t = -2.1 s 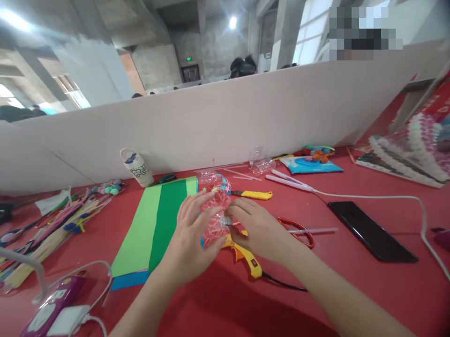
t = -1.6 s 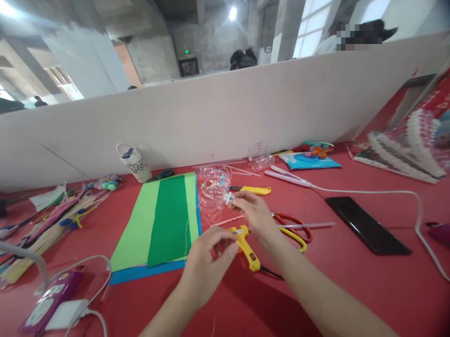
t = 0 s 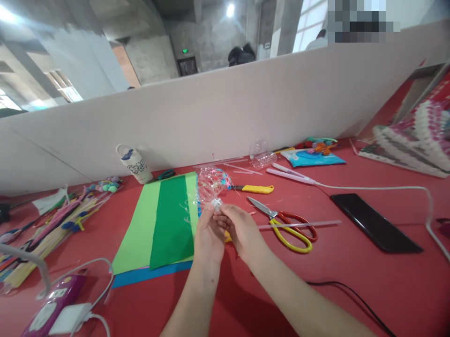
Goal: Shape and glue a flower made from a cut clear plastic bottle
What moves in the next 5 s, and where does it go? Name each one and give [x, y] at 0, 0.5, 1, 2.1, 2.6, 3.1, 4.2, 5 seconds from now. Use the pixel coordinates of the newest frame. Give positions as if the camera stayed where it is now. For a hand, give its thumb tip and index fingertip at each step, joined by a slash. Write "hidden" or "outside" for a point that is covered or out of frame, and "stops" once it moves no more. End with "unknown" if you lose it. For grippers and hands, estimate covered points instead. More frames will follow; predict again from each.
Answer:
clear plastic bottle flower with string light: [214, 198] [208, 199] [208, 199] [205, 259] [209, 250] [216, 247] [222, 244] [226, 244]
yellow hot glue gun: [229, 237] [229, 237] [245, 241] [306, 250] [301, 259] [295, 269] [297, 270] [299, 269]
left hand: [213, 204]/[216, 207] [204, 206]/[208, 204] [203, 203]/[211, 201] [199, 236]/[203, 238] [207, 230]/[207, 240] [217, 225]/[216, 239] [221, 226]/[221, 233] [225, 230]/[226, 238]
right hand: [221, 206]/[218, 211] [241, 228]/[249, 237] [246, 244]/[252, 247] [288, 273]/[285, 270] unknown

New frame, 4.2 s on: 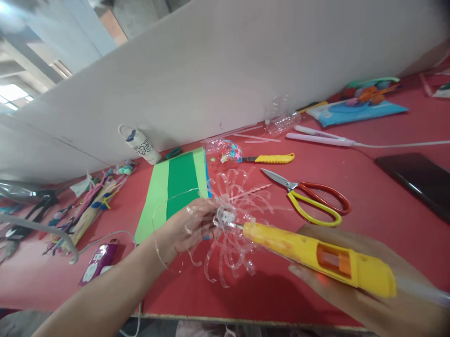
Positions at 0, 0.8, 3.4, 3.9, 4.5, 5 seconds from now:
clear plastic bottle flower with string light: [228, 220] [232, 221] [233, 219] [231, 219] [222, 209] [194, 196]
yellow hot glue gun: [323, 257] [329, 254] hidden hidden [317, 223] [294, 198]
left hand: [226, 202]/[227, 209] [230, 206]/[232, 214] [231, 203]/[232, 211] [229, 203]/[229, 210] [214, 198]/[216, 202] [190, 189]/[192, 190]
right hand: [299, 266]/[301, 250] [305, 262]/[311, 267] unknown

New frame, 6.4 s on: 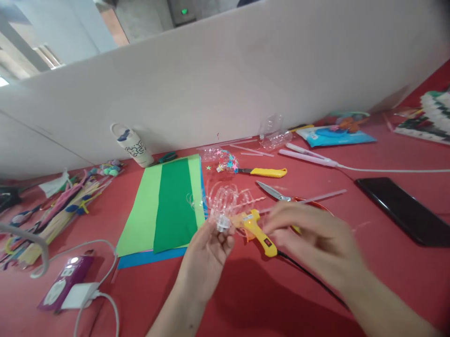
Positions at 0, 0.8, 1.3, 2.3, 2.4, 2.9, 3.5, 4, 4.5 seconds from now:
clear plastic bottle flower with string light: [225, 214] [226, 224] [225, 221] [224, 226] [224, 226] [222, 227] [222, 226] [222, 232] [226, 232]
left hand: [216, 219]/[221, 218] [223, 213]/[223, 216] [219, 211]/[222, 213] [220, 214]/[222, 215] [220, 213]/[222, 215] [219, 216]/[220, 211] [219, 216]/[220, 212] [224, 219]/[224, 220] [224, 219]/[226, 222]
right hand: [278, 224]/[269, 233] [258, 201]/[270, 218] [247, 234]/[231, 222] [244, 240]/[226, 232] [244, 241]/[227, 234] [239, 245]/[223, 234] [238, 246]/[222, 234] [236, 241]/[224, 229] [237, 238]/[226, 224]

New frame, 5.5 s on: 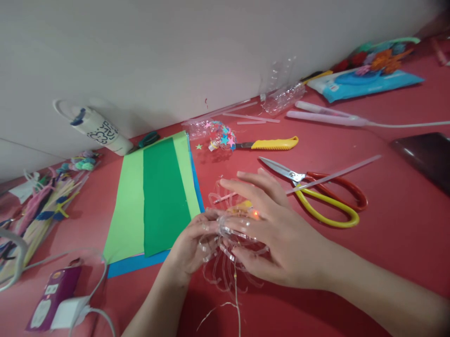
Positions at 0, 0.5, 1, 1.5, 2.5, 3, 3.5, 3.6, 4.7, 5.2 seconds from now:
clear plastic bottle flower with string light: [226, 231] [226, 233] [227, 233] [228, 233] [230, 227] [215, 207] [193, 186] [187, 172] [201, 115] [220, 121]
left hand: [222, 224]/[226, 216] [222, 228]/[227, 219] [225, 229]/[232, 219] [225, 229]/[231, 219] [221, 225]/[229, 220] [210, 220]/[207, 203] [191, 200]/[196, 191] [184, 188]/[193, 179] [200, 134]/[215, 130] [211, 144]/[233, 136]
right hand: [240, 242]/[230, 233] [239, 245]/[232, 238] [239, 242]/[228, 231] [238, 242]/[228, 232] [241, 233]/[229, 228] [251, 217]/[234, 202] [256, 196]/[248, 210] [229, 200]/[223, 203] [236, 138]/[246, 143] [244, 140]/[248, 132]

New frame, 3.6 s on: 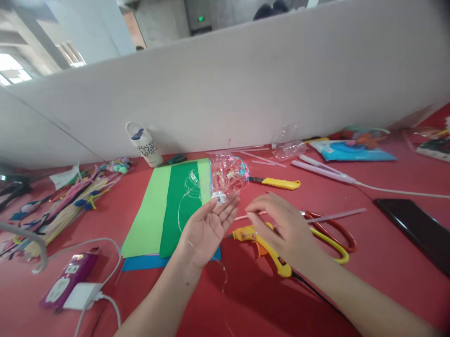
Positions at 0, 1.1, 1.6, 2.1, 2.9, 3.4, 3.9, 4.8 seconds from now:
clear plastic bottle flower with string light: [222, 189] [248, 159] [256, 163] [256, 165] [275, 164] [279, 160] [268, 176] [273, 160]
left hand: [217, 199]/[226, 194] [243, 168]/[253, 168] [246, 174]/[261, 173] [246, 176]/[263, 173] [269, 206]/[280, 195] [271, 215]/[274, 197] [268, 193]/[279, 188] [250, 222]/[259, 207]
right hand: [253, 212]/[248, 213] [266, 175]/[271, 178] [269, 176]/[273, 173] [268, 177]/[272, 176] [288, 177]/[291, 177] [292, 172]/[294, 174] [278, 183]/[283, 186] [283, 167]/[284, 169]

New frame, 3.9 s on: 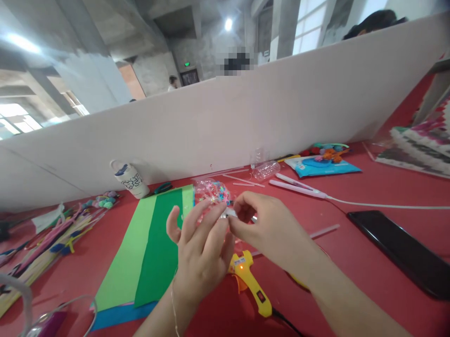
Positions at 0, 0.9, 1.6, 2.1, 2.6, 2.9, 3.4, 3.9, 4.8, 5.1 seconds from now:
clear plastic bottle flower with string light: [224, 210] [236, 190] [219, 219] [218, 220] [219, 220] [216, 224] [206, 229] [207, 269] [205, 255] [205, 253]
left hand: [226, 226]/[230, 223] [214, 258]/[218, 242] [218, 234]/[220, 218] [214, 237]/[219, 245] [213, 236]/[220, 246] [211, 241]/[215, 248] [199, 245]/[201, 253] [203, 287]/[207, 298] [197, 274]/[198, 288] [199, 272]/[199, 282]
right hand: [233, 216]/[238, 218] [246, 195]/[246, 197] [232, 227]/[229, 231] [228, 229]/[222, 230] [226, 231]/[219, 228] [224, 237]/[213, 226] [256, 249]/[270, 260] [217, 286]/[210, 262] [259, 271]/[275, 282] [250, 277]/[257, 280]

